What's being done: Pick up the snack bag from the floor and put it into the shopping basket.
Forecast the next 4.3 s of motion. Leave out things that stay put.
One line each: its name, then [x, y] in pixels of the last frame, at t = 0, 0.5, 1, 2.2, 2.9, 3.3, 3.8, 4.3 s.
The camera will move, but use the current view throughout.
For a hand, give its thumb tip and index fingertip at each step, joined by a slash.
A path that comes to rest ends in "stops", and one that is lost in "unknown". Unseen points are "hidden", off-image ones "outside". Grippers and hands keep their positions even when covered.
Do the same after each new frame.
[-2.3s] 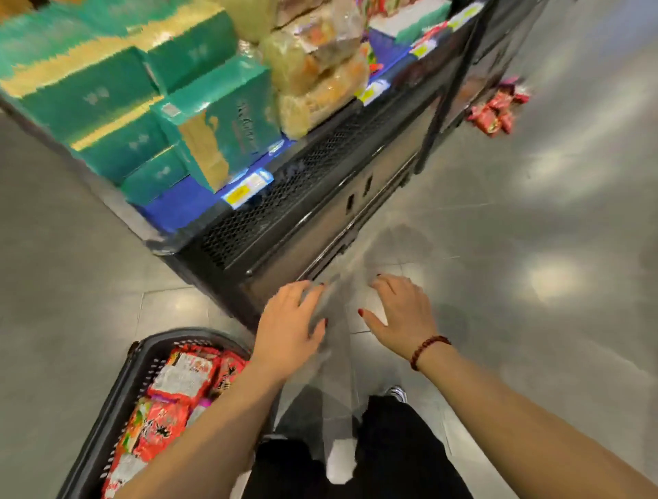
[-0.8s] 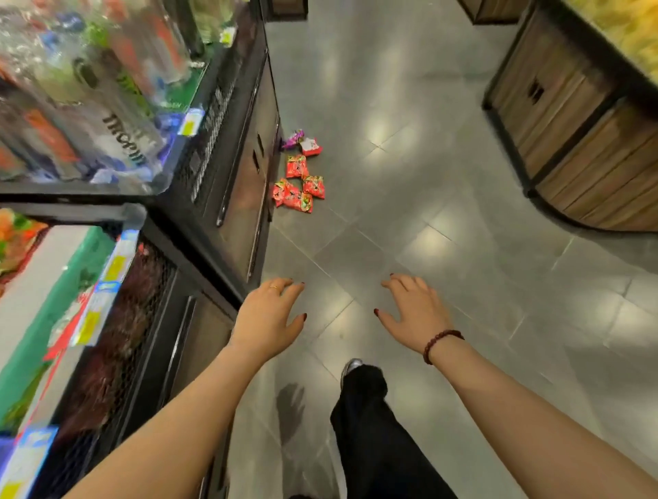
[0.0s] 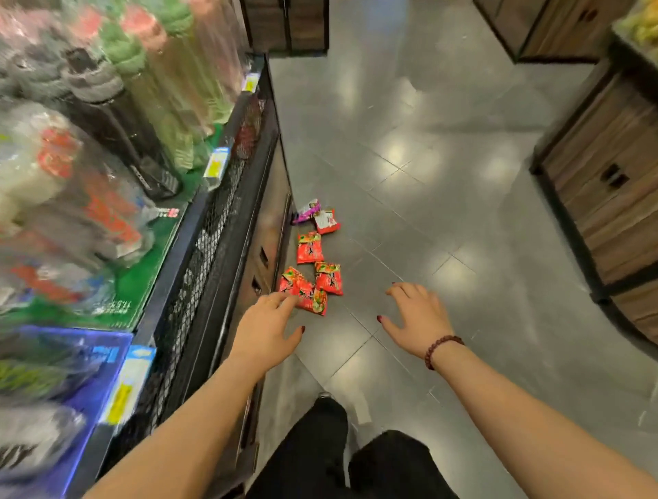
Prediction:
red rice noodle bag: [313, 299] [313, 299] [313, 299] [310, 285] [308, 217] [319, 194] [385, 263] [496, 459]
red rice noodle bag: [329, 278] [329, 278] [329, 278] [331, 266] [352, 186] [356, 164] [363, 213] [405, 379]
left hand: [300, 333]/[296, 303] [302, 223]/[294, 216] [304, 237]/[291, 238] [310, 285]/[304, 283] [305, 210]/[298, 213] [309, 181]/[304, 193] [373, 249]/[362, 278] [504, 488]/[494, 490]
right hand: [378, 312]/[383, 288] [356, 207]/[356, 198] [341, 220]/[348, 218] [325, 264]/[331, 263] [346, 182]/[350, 178] [351, 159]/[350, 154] [367, 204]/[348, 210] [417, 363]/[391, 378]

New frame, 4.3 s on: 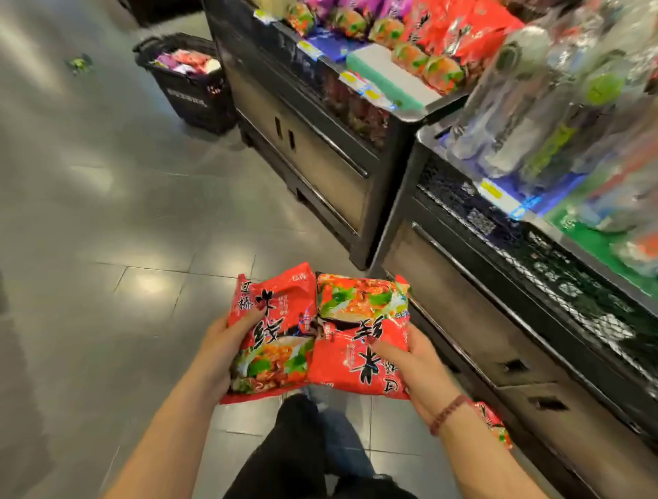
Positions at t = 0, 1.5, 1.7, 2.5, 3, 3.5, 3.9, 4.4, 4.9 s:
red rice noodle bag: [271, 334] [80, 61] [69, 38] outside outside [164, 28] [175, 43] [175, 46] [160, 10]
red rice noodle bag: [361, 335] [132, 50] [117, 25] outside outside [178, 20] [189, 43] [192, 48] [172, 12]
left hand: [269, 309]/[267, 314] [66, 47]/[70, 58] [56, 24]/[63, 35] outside outside [163, 25]/[165, 26] [174, 43]/[173, 36] [180, 50]/[185, 46] [155, 18]/[162, 15]
right hand: [366, 346]/[372, 324] [132, 47]/[142, 46] [116, 21]/[127, 23] outside outside [180, 26]/[184, 23] [190, 47]/[205, 42] [185, 54]/[192, 50] [170, 13]/[179, 17]

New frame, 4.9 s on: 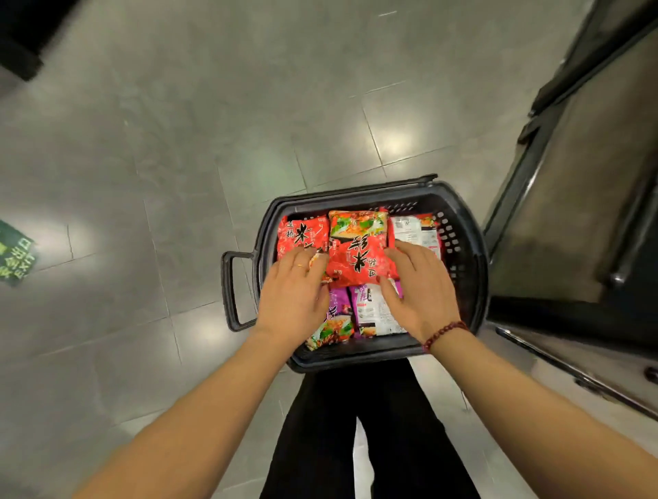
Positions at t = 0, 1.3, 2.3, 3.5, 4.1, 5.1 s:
left hand: [320, 294]/[321, 262] outside outside unknown
right hand: [382, 276]/[387, 255] outside outside unknown

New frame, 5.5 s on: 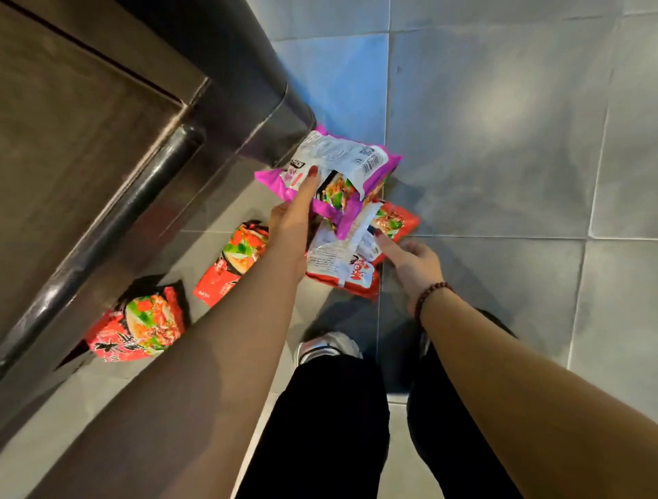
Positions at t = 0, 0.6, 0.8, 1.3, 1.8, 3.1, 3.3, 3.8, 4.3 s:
purple noodle bag with white back label: [331, 177] [311, 228] [291, 262] hidden hidden hidden hidden hidden hidden
red noodle bag with white back label: [357, 250] [406, 270] [481, 285] hidden hidden hidden hidden hidden hidden
left hand: [325, 169]/[320, 194] [308, 233]/[296, 217] [278, 281]/[274, 244] unknown
right hand: [374, 241]/[389, 245] [419, 251]/[437, 254] [498, 255]/[510, 246] unknown

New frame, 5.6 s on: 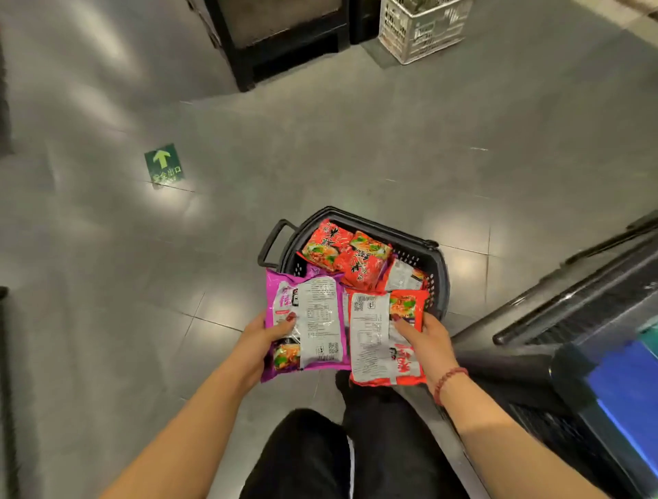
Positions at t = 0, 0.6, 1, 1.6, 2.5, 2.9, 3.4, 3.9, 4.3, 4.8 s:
purple noodle bag with white back label: [306, 323] [313, 273] [315, 273] [313, 272] [370, 342] hidden hidden hidden hidden hidden
red noodle bag with white back label: [387, 336] [355, 300] [345, 303] [346, 306] hidden hidden hidden hidden hidden hidden
left hand: [298, 326]/[298, 314] [308, 277]/[310, 271] [309, 278]/[307, 256] [312, 287]/[325, 270] outside/[464, 480] outside unknown
right hand: [395, 320]/[395, 312] [362, 293]/[365, 286] [353, 297]/[373, 289] [336, 304]/[354, 291] outside outside unknown

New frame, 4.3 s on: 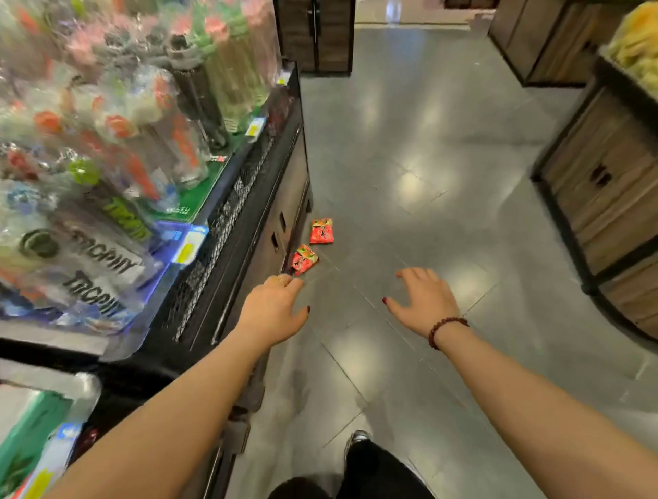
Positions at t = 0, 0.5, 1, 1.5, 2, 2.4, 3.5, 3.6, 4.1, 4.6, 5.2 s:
red rice noodle bag: [303, 259] [303, 259] [303, 259] [303, 259] [305, 257] [304, 269] [327, 194] [327, 181] [331, 141] [346, 179] [411, 319]
red rice noodle bag: [322, 230] [322, 230] [322, 230] [322, 230] [322, 230] [322, 230] [359, 164] [359, 151] [360, 110] [348, 127] [361, 258]
left hand: [308, 308]/[301, 283] [310, 183]/[303, 183] [308, 147]/[300, 150] [310, 187]/[301, 191] [316, 247]/[303, 241] [312, 257]/[294, 252] [329, 172]/[325, 174] [329, 156]/[321, 159] [336, 105]/[319, 122] [355, 139]/[340, 161] [435, 276]/[437, 333]
right hand: [384, 296]/[396, 274] [362, 173]/[369, 163] [345, 140]/[347, 136] [334, 170]/[337, 170] [327, 217]/[334, 217] [318, 227]/[329, 229] [359, 163]/[360, 160] [359, 150]/[360, 146] [362, 104]/[359, 109] [355, 117]/[343, 128] [375, 243]/[350, 261]

